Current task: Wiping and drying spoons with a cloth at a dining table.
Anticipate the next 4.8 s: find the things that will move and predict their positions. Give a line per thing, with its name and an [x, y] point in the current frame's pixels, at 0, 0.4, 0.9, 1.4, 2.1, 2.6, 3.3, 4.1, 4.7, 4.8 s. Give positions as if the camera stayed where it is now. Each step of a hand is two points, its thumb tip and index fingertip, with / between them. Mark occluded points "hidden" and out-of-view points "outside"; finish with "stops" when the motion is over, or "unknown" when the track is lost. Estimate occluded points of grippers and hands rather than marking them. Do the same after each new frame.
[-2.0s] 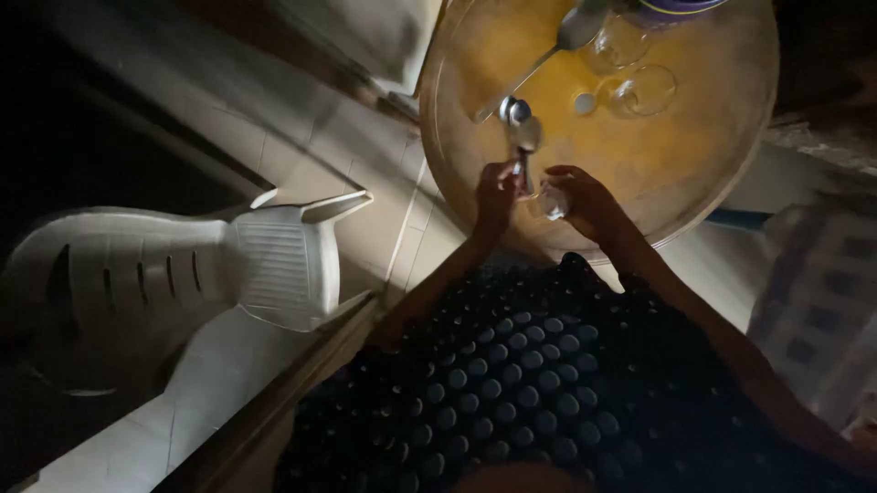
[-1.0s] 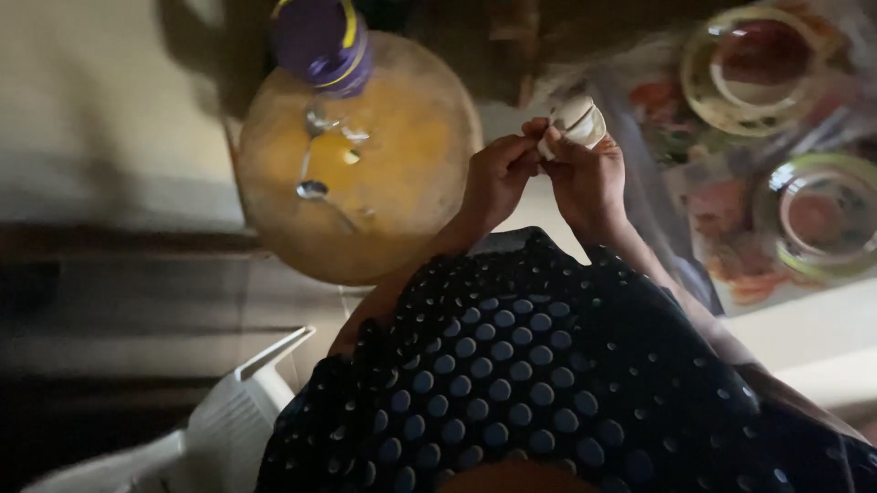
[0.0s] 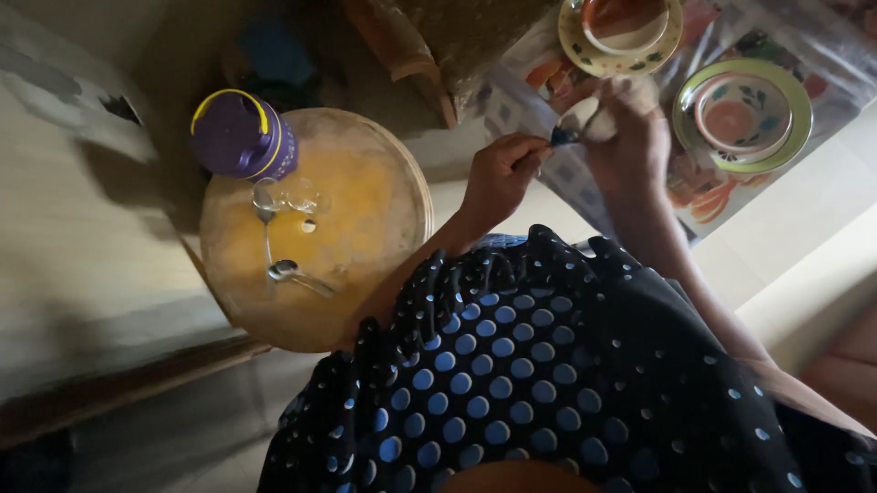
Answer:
metal spoon: [554, 140] [502, 150] [540, 154] [603, 119] [747, 89] [753, 68] [776, 101] outside outside outside
crumpled white cloth: [603, 112] [560, 151] [548, 186] [620, 167] [769, 160] [768, 154] [832, 87] outside outside outside
left hand: [542, 157]/[548, 147] [502, 156]/[509, 141] [532, 157]/[550, 152] [601, 113]/[609, 109] [755, 98]/[754, 79] [759, 57]/[777, 47] [769, 109]/[765, 122] outside outside outside
right hand: [610, 90]/[607, 80] [564, 131]/[562, 129] [535, 181]/[538, 165] [593, 170]/[598, 164] [740, 158]/[757, 136] [762, 151]/[780, 133] [788, 101]/[820, 73] outside outside outside

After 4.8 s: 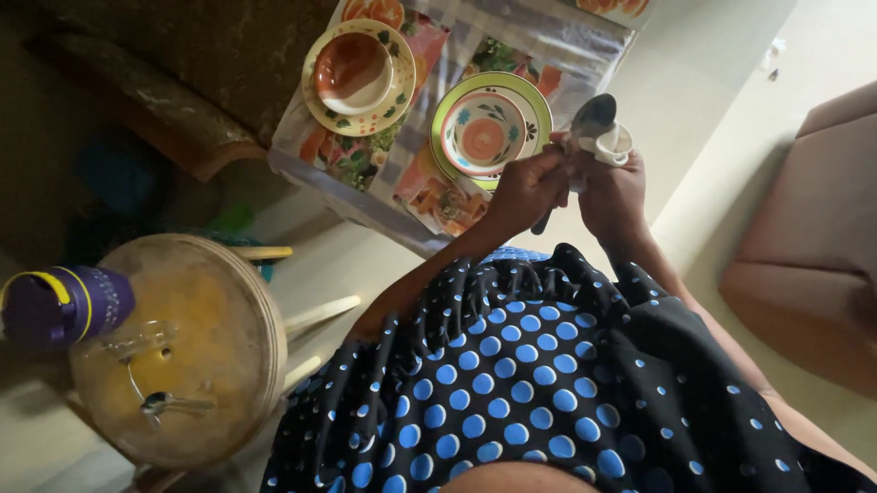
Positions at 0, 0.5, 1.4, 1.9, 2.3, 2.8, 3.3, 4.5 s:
metal spoon: [569, 163] [560, 170] [545, 128] [639, 87] [668, 88] [705, 71] [713, 44] outside
crumpled white cloth: [610, 144] [639, 124] [601, 147] [673, 89] [696, 99] [747, 101] [778, 99] outside
left hand: [573, 169]/[576, 177] [561, 184]/[564, 189] [548, 132]/[561, 114] [645, 125]/[650, 82] [688, 71]/[694, 77] [720, 41]/[722, 47] outside/[728, 10] outside
right hand: [572, 148]/[563, 140] [606, 120]/[622, 101] [621, 103]/[598, 115] [648, 80]/[669, 68] [679, 100]/[717, 64] [712, 95]/[737, 96] [737, 89]/[739, 105] outside

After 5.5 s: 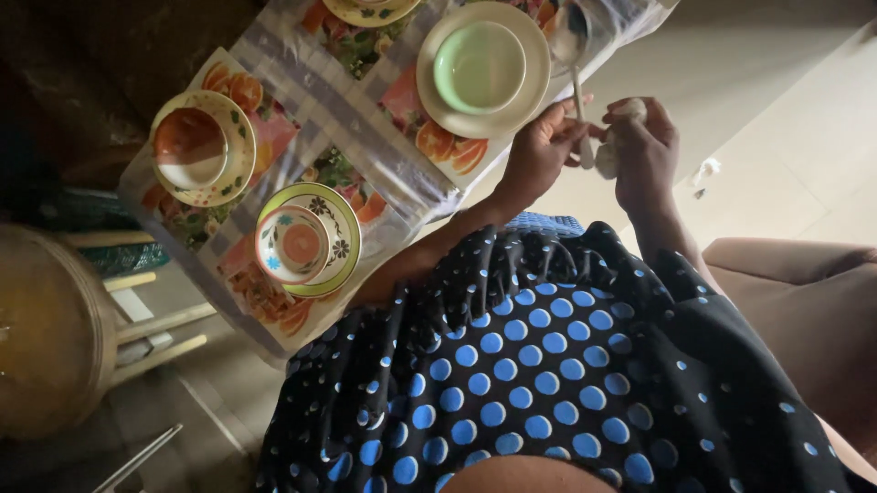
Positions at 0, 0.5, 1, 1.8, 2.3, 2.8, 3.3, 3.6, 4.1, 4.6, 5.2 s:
metal spoon: [577, 88] [568, 10] [571, 1] outside outside outside stops
crumpled white cloth: [617, 136] [598, 94] [600, 73] [592, 51] [593, 32] [635, 24] outside outside [661, 3] [690, 24] [745, 20]
left hand: [587, 128]/[592, 96] [584, 62]/[587, 56] [579, 60]/[574, 41] [581, 52]/[568, 32] [594, 40]/[581, 26] [623, 12]/outside outside outside [652, 0]/outside outside outside
right hand: [618, 117]/[617, 109] [586, 82]/[590, 72] [591, 54]/[589, 48] [582, 41]/[577, 32] [585, 37]/[582, 28] outside outside outside outside outside outside

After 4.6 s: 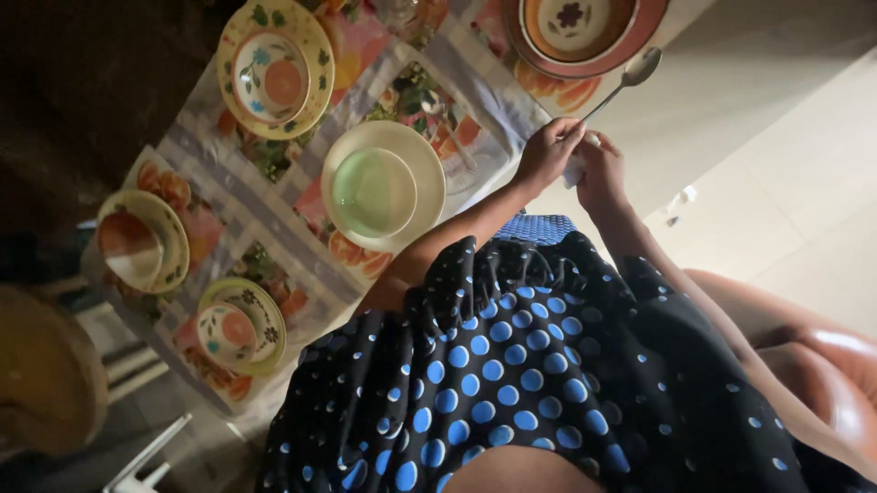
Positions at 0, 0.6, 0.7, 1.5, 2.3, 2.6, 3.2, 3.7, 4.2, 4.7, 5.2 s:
crumpled white cloth: [578, 162] [613, 187] [619, 187] [789, 132] [744, 98] [729, 66] [747, 2] [695, 13] [698, 2] outside [661, 34]
metal spoon: [611, 95] [659, 114] [669, 118] [866, 81] outside outside outside outside outside outside outside
left hand: [583, 126]/[580, 123] [633, 135]/[635, 141] [640, 137]/[642, 144] [772, 121]/[775, 118] [748, 47]/[749, 48] [725, 12]/[731, 8] outside outside outside outside [524, 18]/[507, 48]
right hand: [580, 138]/[578, 130] [616, 160]/[619, 147] [622, 161]/[624, 152] [844, 84]/[828, 74] [773, 55]/[763, 43] [738, 32]/[739, 22] outside outside outside outside [650, 12]/[650, 7]

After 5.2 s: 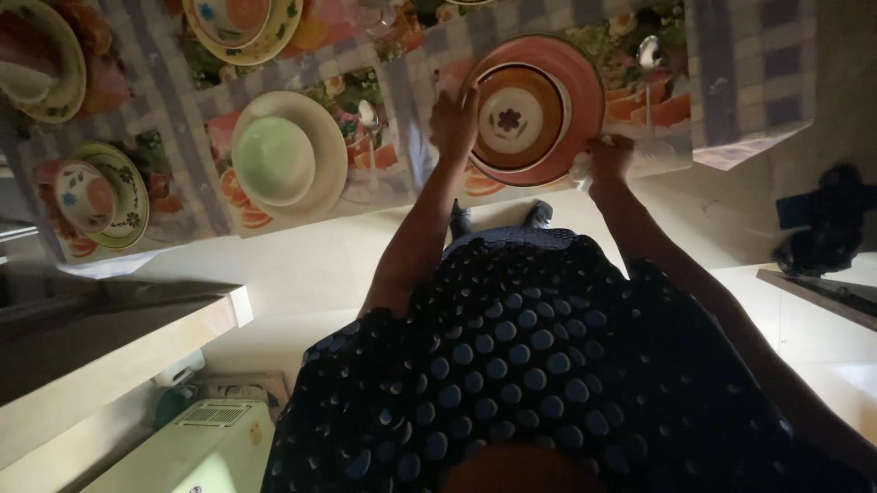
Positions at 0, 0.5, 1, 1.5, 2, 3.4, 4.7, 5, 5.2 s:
crumpled white cloth: [584, 167] [597, 172] [572, 163] [596, 159] [512, 152] [307, 141] [94, 351] [78, 331] [61, 334]
pink-rimmed plate: [532, 111] [546, 113] [550, 106] [551, 107] [551, 107] [551, 107] hidden hidden hidden
orange bowl with flower motif: [515, 118] [528, 120] [532, 115] [553, 109] [553, 104] [553, 104] hidden hidden hidden
left hand: [476, 87]/[457, 99] [487, 101]/[483, 93] [512, 97]/[491, 84] [527, 94]/[513, 82] [502, 107]/[522, 122] [311, 166]/[263, 151] [119, 335]/[43, 368] [79, 337]/outside [83, 324]/[20, 347]
right hand: [585, 144]/[589, 140] [600, 149]/[605, 136] [591, 134]/[584, 130] [612, 126]/[612, 122] [520, 113]/[518, 100] [304, 161]/[281, 125] [92, 372]/[58, 359] [78, 354]/[50, 345] [61, 356]/[42, 351]

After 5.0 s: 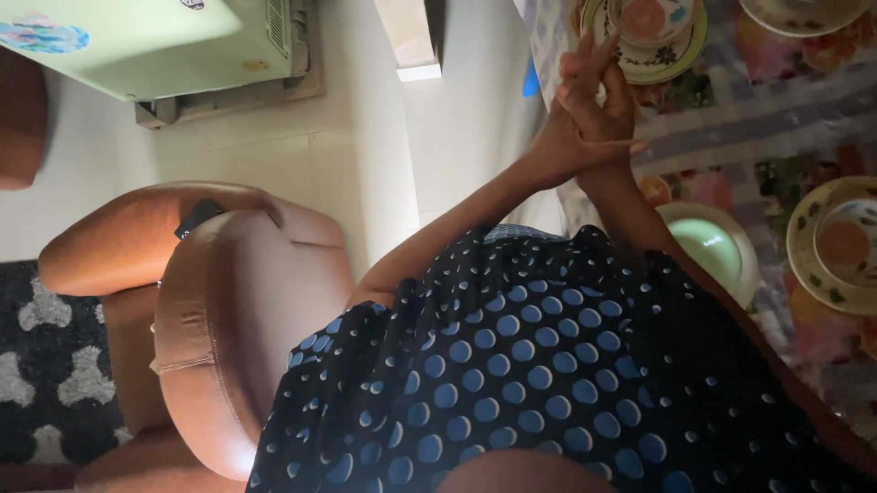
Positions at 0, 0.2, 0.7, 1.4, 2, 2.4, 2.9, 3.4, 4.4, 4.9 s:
crumpled white cloth: [600, 95] [611, 86] hidden hidden hidden hidden hidden outside outside hidden
left hand: [638, 148]/[605, 34] [644, 144]/[619, 50] [634, 110]/[624, 2] outside outside outside outside outside outside outside
right hand: [570, 89]/[582, 50] [579, 79]/[586, 51] [598, 10]/[579, 15] outside outside outside outside outside outside outside

